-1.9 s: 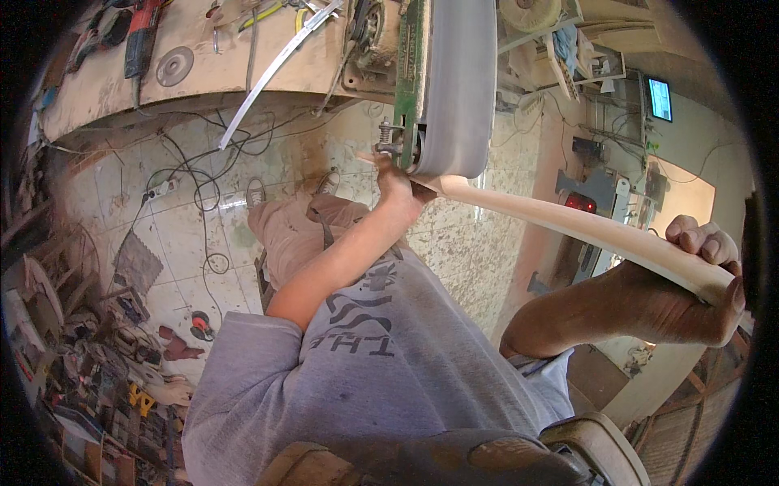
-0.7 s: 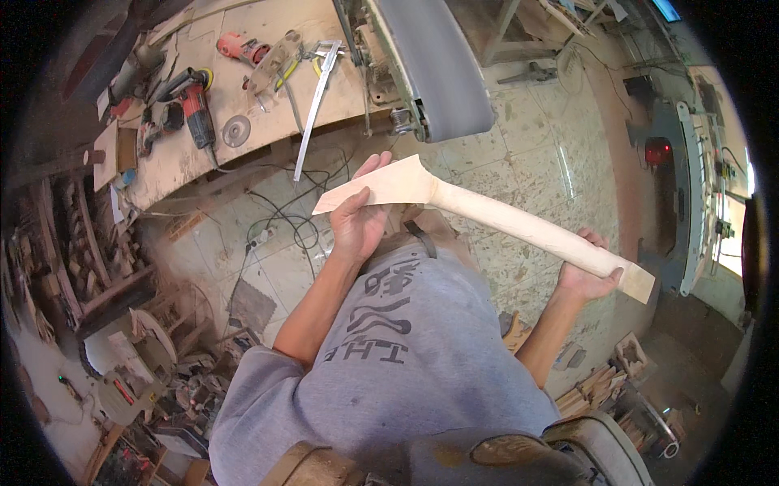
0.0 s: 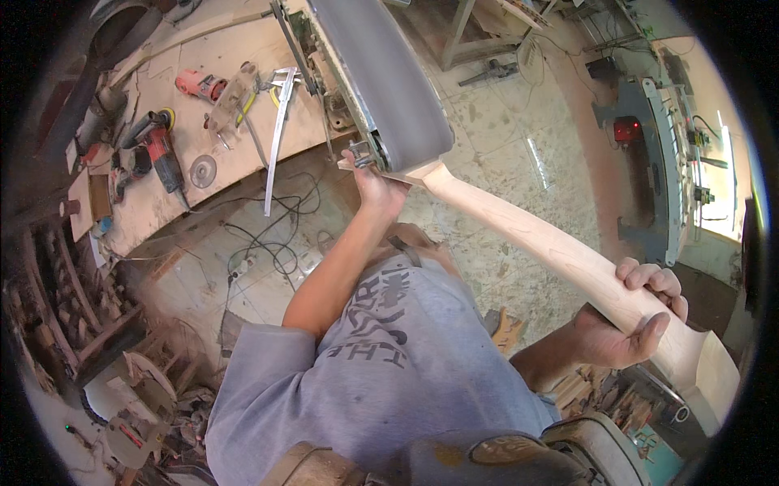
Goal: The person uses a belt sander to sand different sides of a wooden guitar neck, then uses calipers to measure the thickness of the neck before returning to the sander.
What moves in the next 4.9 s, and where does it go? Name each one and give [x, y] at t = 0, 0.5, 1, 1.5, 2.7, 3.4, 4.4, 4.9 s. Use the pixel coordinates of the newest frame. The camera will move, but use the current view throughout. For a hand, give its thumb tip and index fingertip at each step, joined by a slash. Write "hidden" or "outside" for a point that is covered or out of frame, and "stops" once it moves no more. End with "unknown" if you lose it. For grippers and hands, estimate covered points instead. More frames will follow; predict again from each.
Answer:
wooden guitar neck: [517, 227] [503, 209] [510, 205] [508, 196] [507, 178] [506, 163] [507, 160] [501, 158]
left hand: [343, 150]/[389, 134] [359, 153]/[391, 143] [365, 154]/[393, 148] [370, 155]/[391, 150] [363, 161]/[397, 148] [373, 158]/[403, 149] [382, 159]/[405, 150] [370, 157]/[404, 144]
right hand: [661, 327]/[679, 290] [668, 357]/[716, 251] [678, 285]/[706, 208] [690, 273]/[716, 170] [688, 154]/[711, 118] [683, 96]/[696, 77] [640, 68]/[678, 59] [682, 85]/[661, 48]

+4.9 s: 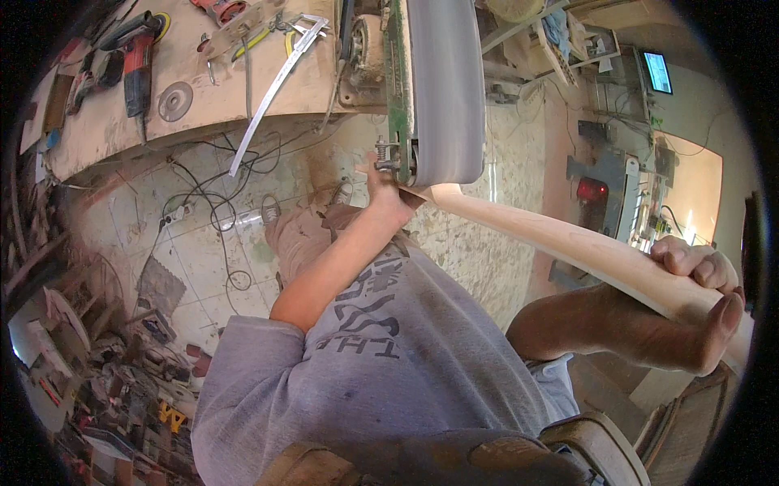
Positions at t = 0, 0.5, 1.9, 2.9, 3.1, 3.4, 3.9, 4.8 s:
wooden guitar neck: [542, 233] [549, 233] [551, 215] [360, 230] [342, 236] [337, 260] [446, 282] [524, 275]
left hand: [372, 149]/[410, 148] [373, 153]/[412, 150] [387, 159]/[421, 151] [191, 243]/[227, 200] [158, 251]/[192, 215] [158, 251]/[191, 228] [299, 164]/[327, 164] [362, 136]/[397, 131]
right hand: [718, 322]/[720, 273] [727, 302]/[721, 262] [681, 213]/[737, 248] [519, 260]/[497, 239] [501, 274]/[477, 255] [483, 301]/[462, 274] [519, 374]/[552, 344] [619, 389]/[665, 362]

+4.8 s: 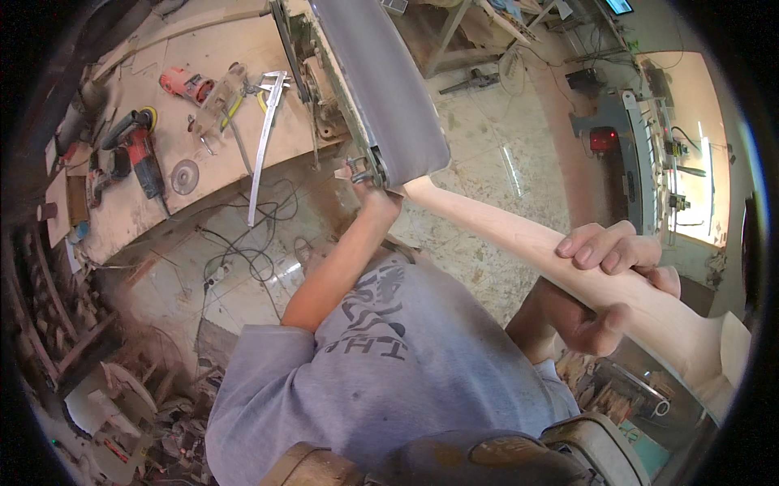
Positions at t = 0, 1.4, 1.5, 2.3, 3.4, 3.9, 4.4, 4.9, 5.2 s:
wooden guitar neck: [511, 233] [512, 205] [512, 205] [512, 198] [512, 191] [508, 191] [487, 213] [359, 240] [350, 260]
left hand: [348, 160]/[378, 146] [359, 175]/[389, 163] [360, 176]/[389, 164] [359, 179]/[386, 165] [368, 176]/[395, 162] [361, 173]/[388, 158] [336, 193]/[364, 184] [215, 279]/[226, 234] [210, 295]/[203, 266]
right hand: [618, 314]/[675, 267] [652, 212]/[676, 164] [652, 211]/[677, 164] [650, 187]/[672, 146] [642, 155]/[665, 142] [638, 160]/[667, 132] [649, 232]/[646, 191] [531, 238]/[500, 220] [517, 264]/[482, 246]

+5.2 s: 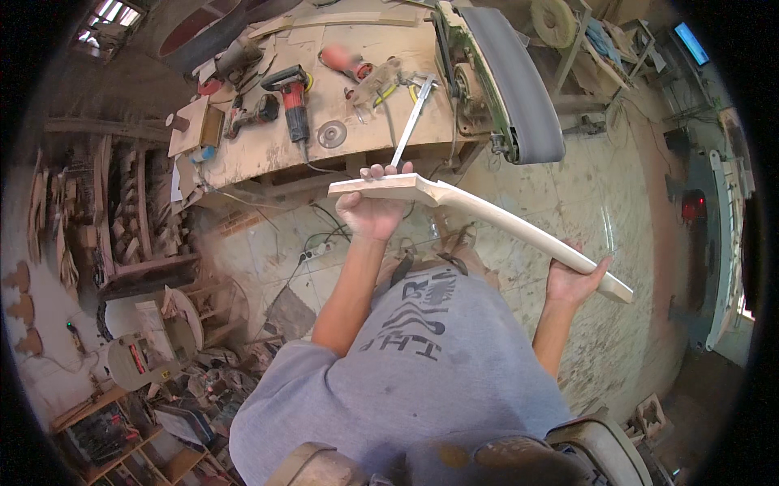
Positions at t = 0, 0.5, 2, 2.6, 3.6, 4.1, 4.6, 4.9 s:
wooden guitar neck: [482, 210] [491, 217] [606, 198] [608, 179] [608, 175] [610, 170] stops
left hand: [358, 198]/[361, 172] [367, 191]/[372, 170] [488, 162]/[506, 161] [497, 175]/[509, 172] [489, 170]/[508, 164] stops
right hand: [610, 259]/[582, 246] [606, 273]/[584, 258] [665, 184]/[695, 156] [671, 140]/[690, 104] [666, 134]/[683, 102] [665, 127]/[684, 98] [659, 117]/[678, 93] [661, 110]/[678, 92]

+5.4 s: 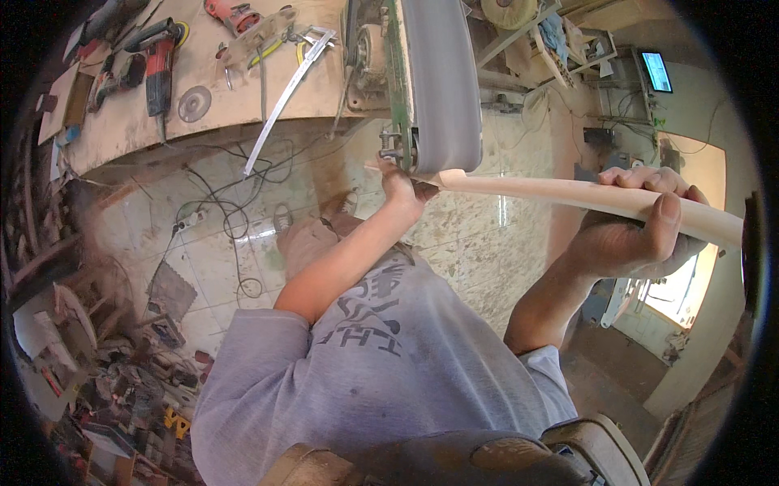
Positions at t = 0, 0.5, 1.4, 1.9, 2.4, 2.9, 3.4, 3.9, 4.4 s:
wooden guitar neck: [544, 190] [512, 204] [355, 224] [361, 231] [441, 252] [503, 270] [525, 240] [529, 227] [528, 226]
left hand: [387, 155]/[420, 151] [355, 159]/[387, 158] [206, 226]/[202, 188] [209, 220]/[208, 190] [314, 184]/[335, 166] [369, 140]/[400, 145] [383, 137]/[413, 141] [384, 144]/[413, 144] [376, 145]/[411, 147]
right hand: [667, 191]/[692, 184] [645, 249]/[660, 204] [480, 260]/[468, 250] [481, 271]/[471, 265] [529, 319]/[536, 298] [556, 342]/[598, 342] [602, 297]/[641, 276] [624, 262]/[658, 252] [615, 262]/[670, 243]

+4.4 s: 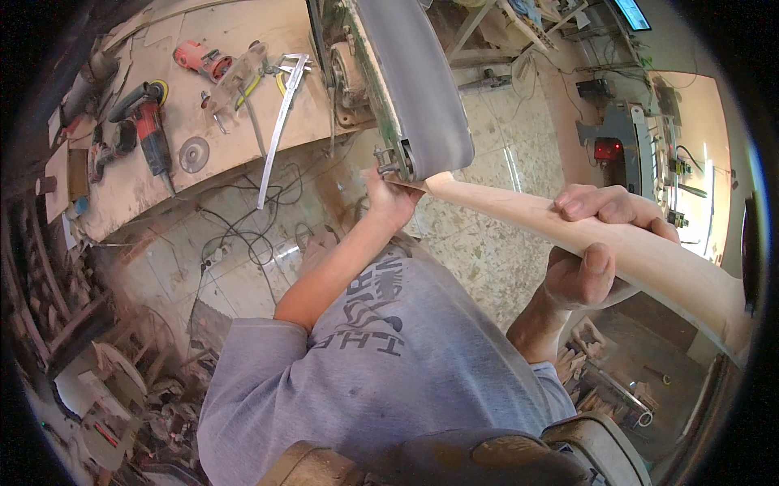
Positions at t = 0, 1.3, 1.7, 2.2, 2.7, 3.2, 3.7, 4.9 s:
wooden guitar neck: [527, 210] [531, 198] [532, 198] [533, 189] [537, 183] [361, 234] [247, 291] [123, 354]
left hand: [373, 157]/[407, 150] [377, 162]/[410, 150] [380, 162]/[409, 151] [382, 161]/[416, 146] [385, 158]/[417, 146] [214, 253]/[237, 214] [229, 283]/[244, 285] [90, 362]/[98, 339]
right hand: [600, 245]/[659, 213] [602, 223]/[667, 184] [599, 217]/[668, 181] [617, 197]/[666, 165] [615, 189]/[671, 164] [522, 252]/[508, 206] [359, 297]/[345, 268] [277, 124]/[278, 141]

